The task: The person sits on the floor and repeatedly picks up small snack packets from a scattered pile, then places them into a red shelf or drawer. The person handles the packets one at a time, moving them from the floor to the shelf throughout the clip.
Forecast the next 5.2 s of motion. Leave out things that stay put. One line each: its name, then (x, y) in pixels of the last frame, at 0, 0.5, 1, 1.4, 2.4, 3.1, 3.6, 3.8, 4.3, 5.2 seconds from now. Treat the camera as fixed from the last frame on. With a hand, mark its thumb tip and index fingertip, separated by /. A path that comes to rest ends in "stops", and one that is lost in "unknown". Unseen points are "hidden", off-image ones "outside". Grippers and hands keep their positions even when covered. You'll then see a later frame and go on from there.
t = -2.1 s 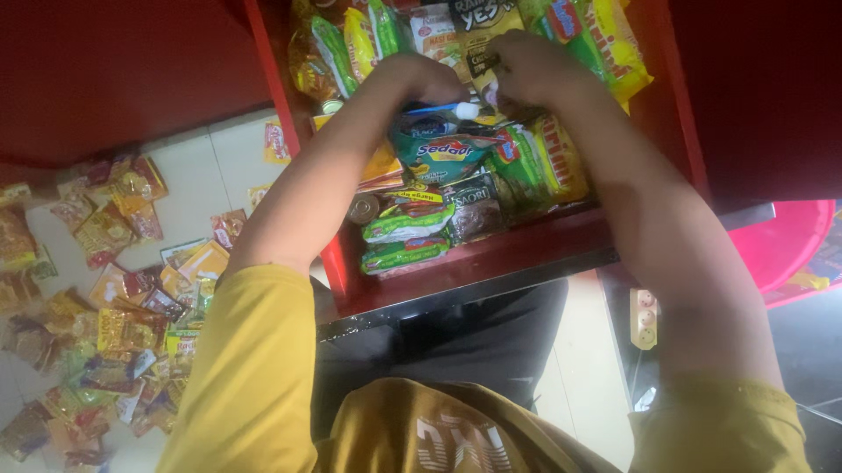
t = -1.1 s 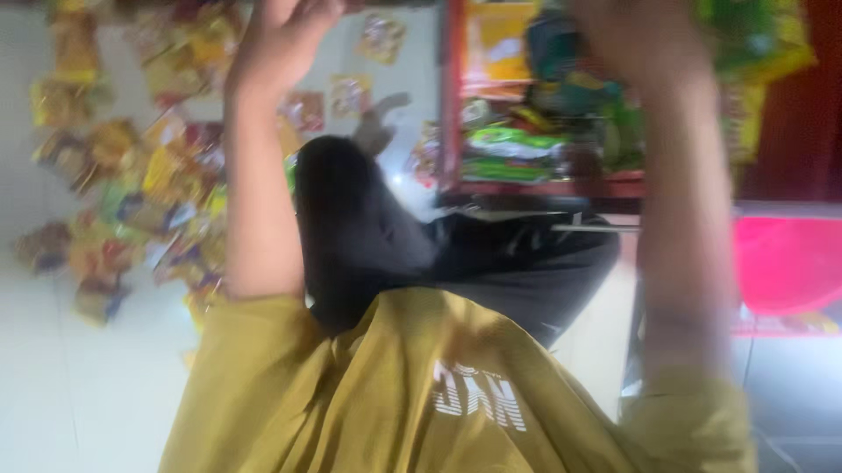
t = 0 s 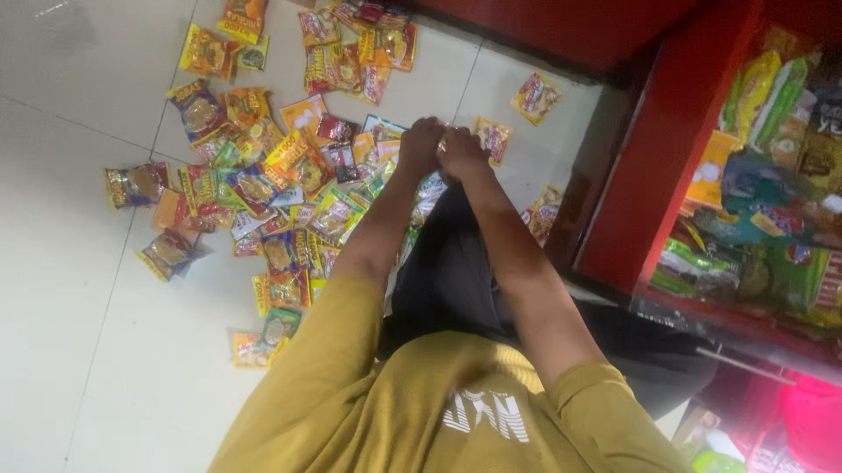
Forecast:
red and white sachet: (441, 145) (446, 148) (428, 139) (438, 161) hidden hidden hidden hidden hidden hidden
left hand: (443, 153)/(444, 131) (439, 157)/(436, 131) (424, 140)/(415, 116) (441, 174)/(442, 156) outside (832, 178)/(822, 166) outside/(816, 182) outside/(812, 194) outside (398, 161)/(403, 138)
right hand: (439, 158)/(445, 136) (445, 151)/(455, 139) (439, 155)/(432, 126) (458, 168)/(452, 155) outside outside outside outside outside (536, 205)/(556, 153)

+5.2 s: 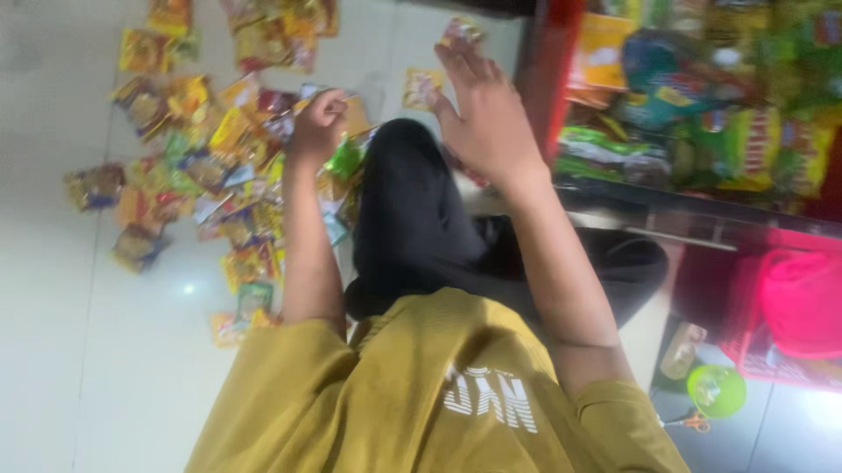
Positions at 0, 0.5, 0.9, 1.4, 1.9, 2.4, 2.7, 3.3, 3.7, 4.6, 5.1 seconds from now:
small yellow seasoning sachet: (422, 88) (422, 88) (418, 86) (371, 62) (354, 65) (339, 66) (346, 43) outside hidden hidden hidden
small yellow seasoning sachet: (462, 33) (462, 33) (462, 33) (437, 25) (374, 32) stops
left hand: (340, 115)/(341, 94) (376, 106)/(374, 85) (416, 110)/(420, 74) (367, 73)/(355, 47) (352, 76)/(330, 44) (329, 66)/(315, 48) (323, 38)/(322, 29) outside unknown
right hand: (438, 99)/(443, 45) (400, 79)/(408, 51) (423, 87)/(435, 58) (394, 49)/(423, 21) (371, 69)/(370, 44) (343, 56)/(345, 53) (341, 39)/(343, 29) (436, 46)/outside outside (724, 42)/(736, 15) (726, 44)/(738, 17)

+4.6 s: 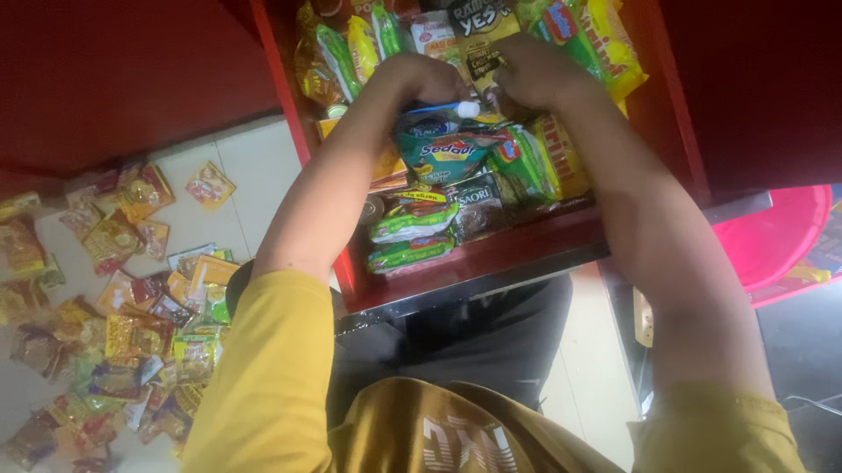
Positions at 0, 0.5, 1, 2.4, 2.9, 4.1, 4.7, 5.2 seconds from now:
small yellow seasoning sachet: (210, 185) (210, 185) (210, 185) (176, 203) (175, 223) (86, 280) (183, 179) hidden

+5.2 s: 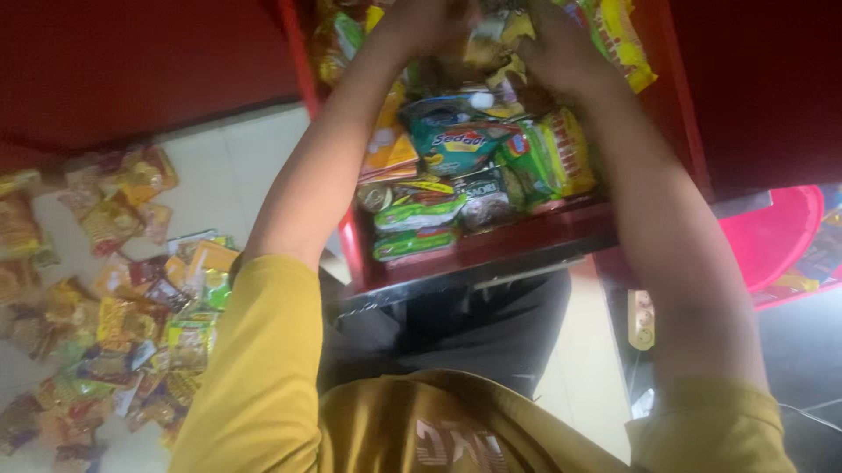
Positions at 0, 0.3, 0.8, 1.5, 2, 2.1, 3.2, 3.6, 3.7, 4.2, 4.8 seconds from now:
left hand: (473, 28)/(468, 11) (466, 60)/(464, 51) (469, 71)/(473, 77) (467, 52)/(476, 49) (478, 76)/(472, 86) (484, 70)/(475, 89) (471, 68)/(485, 39) (382, 30)/(375, 14) (332, 64)/(323, 40) (176, 317)/(163, 308) (197, 314)/(156, 304)
right hand: (519, 44)/outside (513, 47)/(517, 9) (515, 71)/(505, 54) (501, 66)/(508, 55) (516, 70)/(503, 49) (517, 69)/(505, 53) (509, 98)/(498, 72) (521, 15)/outside (509, 13)/outside (172, 305)/(143, 277) (222, 289)/(211, 257)

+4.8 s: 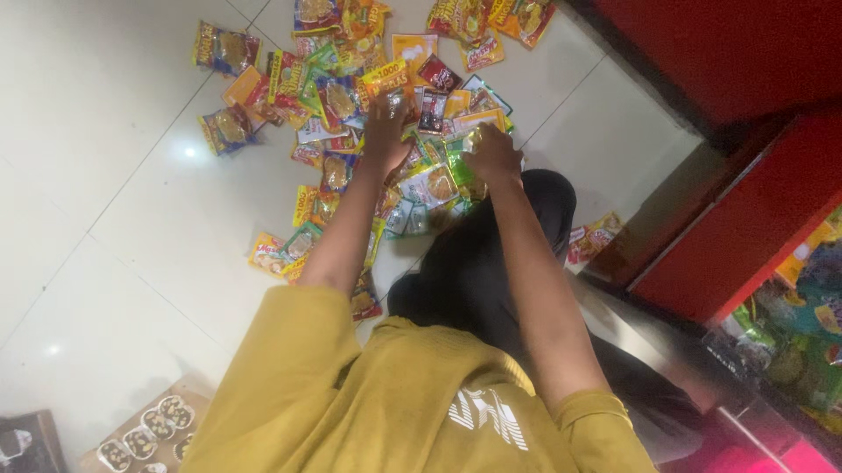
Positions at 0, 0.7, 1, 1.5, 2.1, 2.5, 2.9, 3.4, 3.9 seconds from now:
white Desaku sachet with dark green border: (484, 96) (484, 96) (484, 96) (484, 96) (487, 91) (452, 101) (465, 84) (621, 111) outside
left hand: (414, 142)/(405, 99) (468, 115)/(475, 87) (452, 127)/(457, 106) (485, 97)/(479, 65) (480, 76)/(468, 72) (452, 81)/(443, 67) (451, 87)/(449, 75) (587, 121)/(606, 48) (838, 202)/outside
right hand: (463, 158)/(482, 125) (466, 145)/(475, 121) (471, 139)/(478, 108) (470, 136)/(473, 105) (477, 119)/(492, 96) (465, 100)/(481, 86) (489, 91)/(492, 96) (617, 139)/(690, 114) outside

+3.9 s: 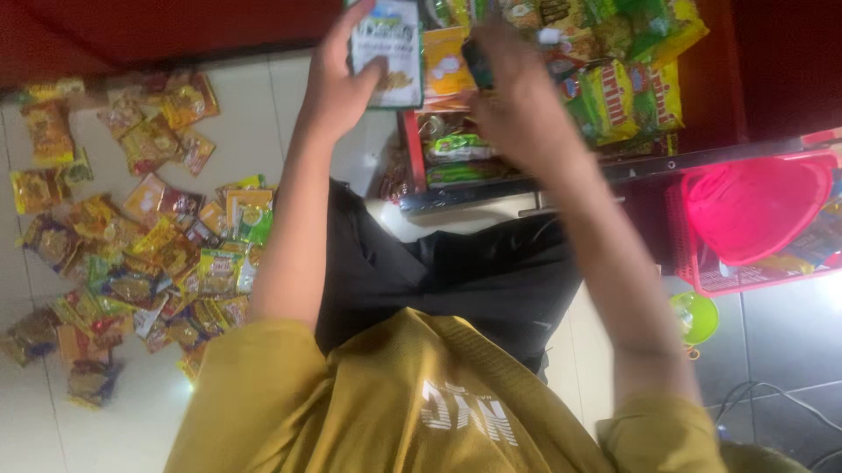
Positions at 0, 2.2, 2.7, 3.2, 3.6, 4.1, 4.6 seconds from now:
white Desaku sachet with dark green border: (385, 53) (553, 17) (548, 12) hidden hidden hidden hidden
left hand: (381, 67)/(374, 10) (534, 11)/outside unknown
right hand: (471, 93)/(483, 26) (573, 35)/outside (577, 29)/(581, 15) (540, 3)/outside (292, 241)/(268, 208) (270, 224)/(262, 201) (273, 201)/(264, 183)

